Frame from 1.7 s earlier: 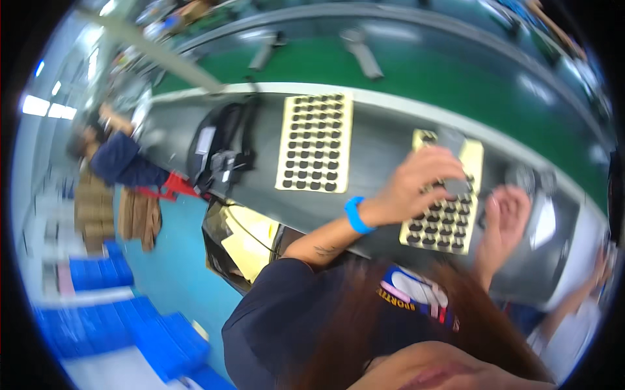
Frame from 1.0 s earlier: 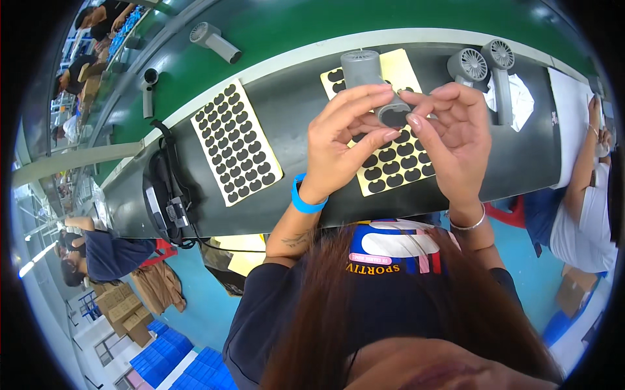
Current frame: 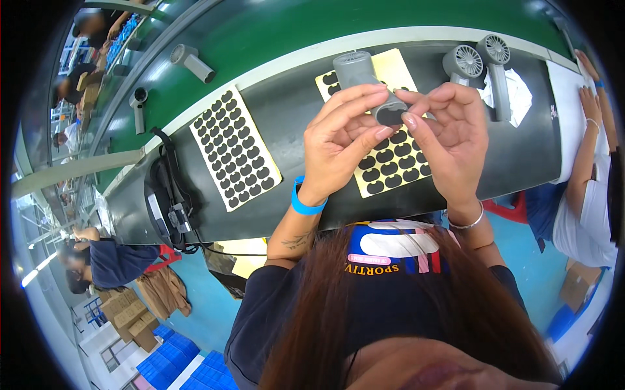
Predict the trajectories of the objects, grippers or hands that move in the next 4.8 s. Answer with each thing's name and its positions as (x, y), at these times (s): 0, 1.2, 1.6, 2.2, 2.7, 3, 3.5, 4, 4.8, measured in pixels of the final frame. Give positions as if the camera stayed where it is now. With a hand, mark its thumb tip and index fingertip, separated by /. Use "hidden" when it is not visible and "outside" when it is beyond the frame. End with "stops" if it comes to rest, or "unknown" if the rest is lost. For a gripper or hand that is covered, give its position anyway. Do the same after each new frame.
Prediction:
gray handheld fan: (366, 84) (381, 88) (372, 93) (338, 74) outside outside (223, 26) stops
gray handheld fan: (463, 70) (463, 70) (463, 70) (463, 70) (463, 70) (463, 70) (463, 70) (463, 70) (398, 88)
black oval sticker pad: (390, 116) (390, 120) (385, 120) (348, 78) outside hidden hidden hidden hidden
black oval sticker pad: hidden hidden hidden (355, 90) (355, 90) (355, 90) (379, 88) (435, 158) (460, 163)
left hand: (384, 131)/(384, 95) (383, 129)/(385, 103) (378, 128)/(379, 103) (356, 93)/(343, 55) outside (355, 13)/outside unknown
right hand: (409, 120)/(430, 94) (406, 120)/(428, 90) (407, 117)/(430, 87) (566, 341)/(537, 344) unknown

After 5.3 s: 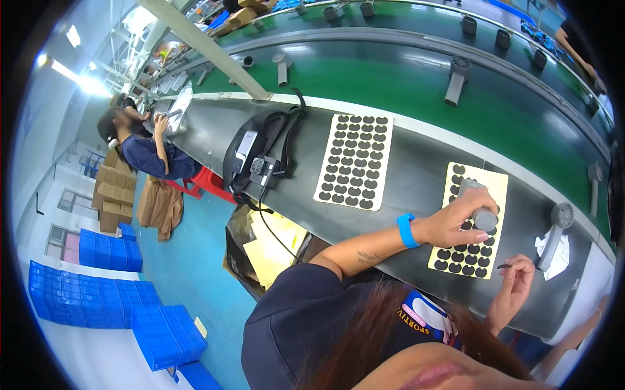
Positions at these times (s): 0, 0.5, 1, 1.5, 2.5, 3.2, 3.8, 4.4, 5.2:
black oval sticker pad: (504, 266) (506, 245) (492, 236) (492, 235) (491, 233) (491, 236) stops
left hand: (482, 238)/(492, 214) (477, 226)/(491, 209) (478, 254)/(500, 213) (479, 257)/(502, 217) (480, 257)/(502, 217) (478, 261)/(502, 219) (479, 256)/(502, 219) (482, 249)/(501, 224) (483, 235)/(493, 230)
right hand: (509, 267)/(513, 266) (510, 252)/(531, 243) (493, 243)/(512, 240) stops

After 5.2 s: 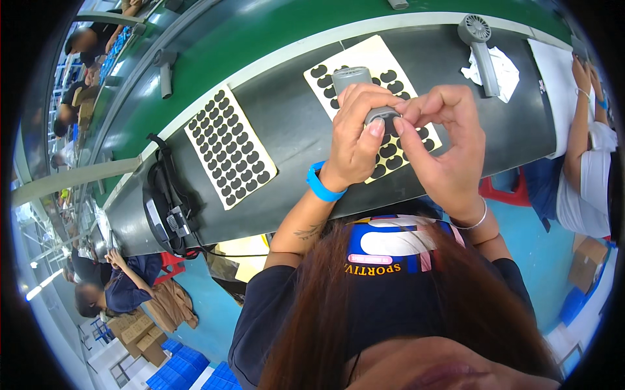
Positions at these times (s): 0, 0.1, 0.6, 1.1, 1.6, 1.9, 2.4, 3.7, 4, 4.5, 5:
gray handheld fan: (364, 96) (366, 95) (358, 98) (355, 95) (359, 102) (354, 96) (355, 96) (345, 51) outside outside outside
gray handheld fan: (397, 3) (397, 3) (397, 3) (397, 3) (397, 3) (397, 3) (397, 3) (397, 3) (397, 3) outside (243, 63)
black oval sticker pad: (386, 125) (388, 124) (373, 123) (363, 116) (373, 127) (367, 120) hidden (378, 85) hidden hidden hidden
left hand: (383, 122)/(396, 104) (385, 122)/(397, 105) (370, 121)/(385, 110) (381, 119)/(376, 109) (397, 128)/(390, 126) (391, 119)/(386, 118) (378, 115)/(386, 115) (322, 78)/(371, 52) (291, 33)/(278, 20) (247, 37)/(246, 25) (285, 53)/(238, 45)
right hand: (402, 122)/(425, 107) (404, 122)/(426, 105) (424, 96)/(439, 84) (391, 107)/(392, 89) (392, 112)/(374, 86) (388, 107)/(370, 84) (390, 103)/(372, 87) (374, 34)/(348, 41) outside (391, 37)/(394, 21) (376, 72)/(374, 63)

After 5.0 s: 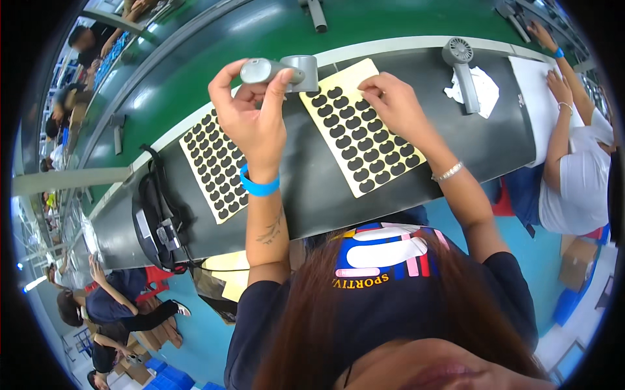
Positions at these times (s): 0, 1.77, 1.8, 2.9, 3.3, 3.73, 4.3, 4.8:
gray handheld fan: (283, 73) (309, 104) (310, 104) (308, 100) (308, 97) (308, 98) (296, 103) (296, 20)
black oval sticker pad: hidden (351, 130) (351, 130) (351, 131) (351, 130) (354, 132) (349, 134) (311, 33)
left hand: (287, 73)/(244, 62) (346, 145)/(342, 112) (345, 145)/(342, 112) (344, 141)/(344, 113) (344, 141)/(344, 114) (345, 141)/(346, 116) (342, 146)/(342, 119) (320, 36)/(309, 30)
right hand: (365, 93)/(364, 85) (364, 124)/(374, 96) (364, 125)/(374, 97) (364, 126)/(376, 100) (364, 126)/(375, 99) (368, 125)/(379, 94) (365, 128)/(374, 93) (359, 108)/(368, 86)

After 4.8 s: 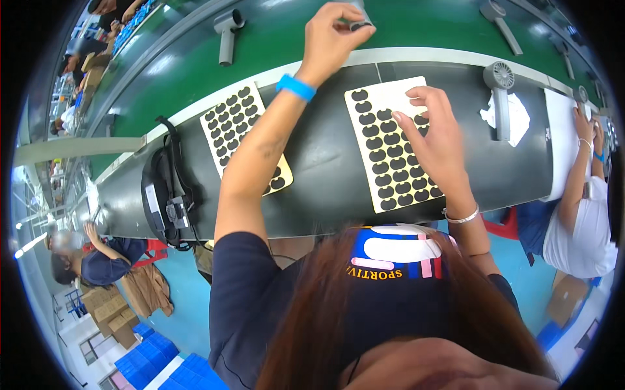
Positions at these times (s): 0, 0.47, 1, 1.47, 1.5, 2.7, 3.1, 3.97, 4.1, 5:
gray handheld fan: (356, 15) (342, 4) stops
gray handheld fan: (501, 25) (501, 25) (501, 25) (501, 25) (501, 25) (376, 107) (392, 120) stops
black oval sticker pad: (359, 96) (359, 96) (358, 98) (521, 35) (520, 35) (433, 129) (421, 165) (416, 161) stops
left hand: (368, 31)/(358, 23) (344, 54)/(347, 33) (354, 122)/(352, 95) (353, 124)/(351, 95) (354, 123)/(353, 95) (392, 141)/(384, 114) (404, 169)/(402, 129) (405, 165)/(412, 132) (404, 164)/(412, 133) unknown
right hand: (399, 115)/(411, 95) (368, 103)/(371, 90) (367, 99)/(368, 94) (507, 45)/(520, 39) (505, 44)/(519, 37) (443, 146)/(451, 132) (434, 163)/(454, 130) (431, 156)/(458, 125) (431, 156)/(458, 125) (429, 161)/(458, 129)

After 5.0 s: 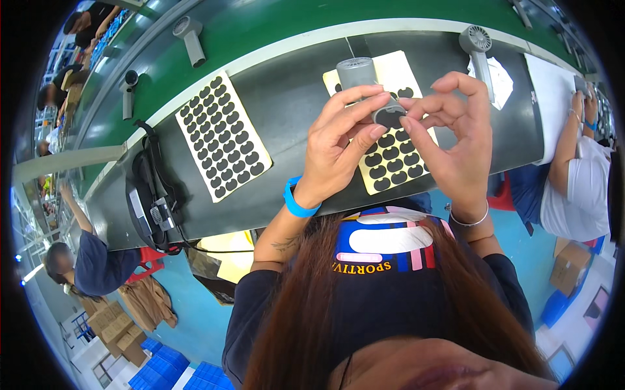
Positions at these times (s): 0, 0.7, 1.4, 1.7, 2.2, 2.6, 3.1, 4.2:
right hand: (408, 122)/(434, 82) (411, 115)/(435, 79) (413, 134)/(439, 92) (410, 117)/(433, 82) (409, 118)/(433, 84) (409, 120)/(432, 86) (408, 118)/(430, 87) (407, 121)/(424, 92)

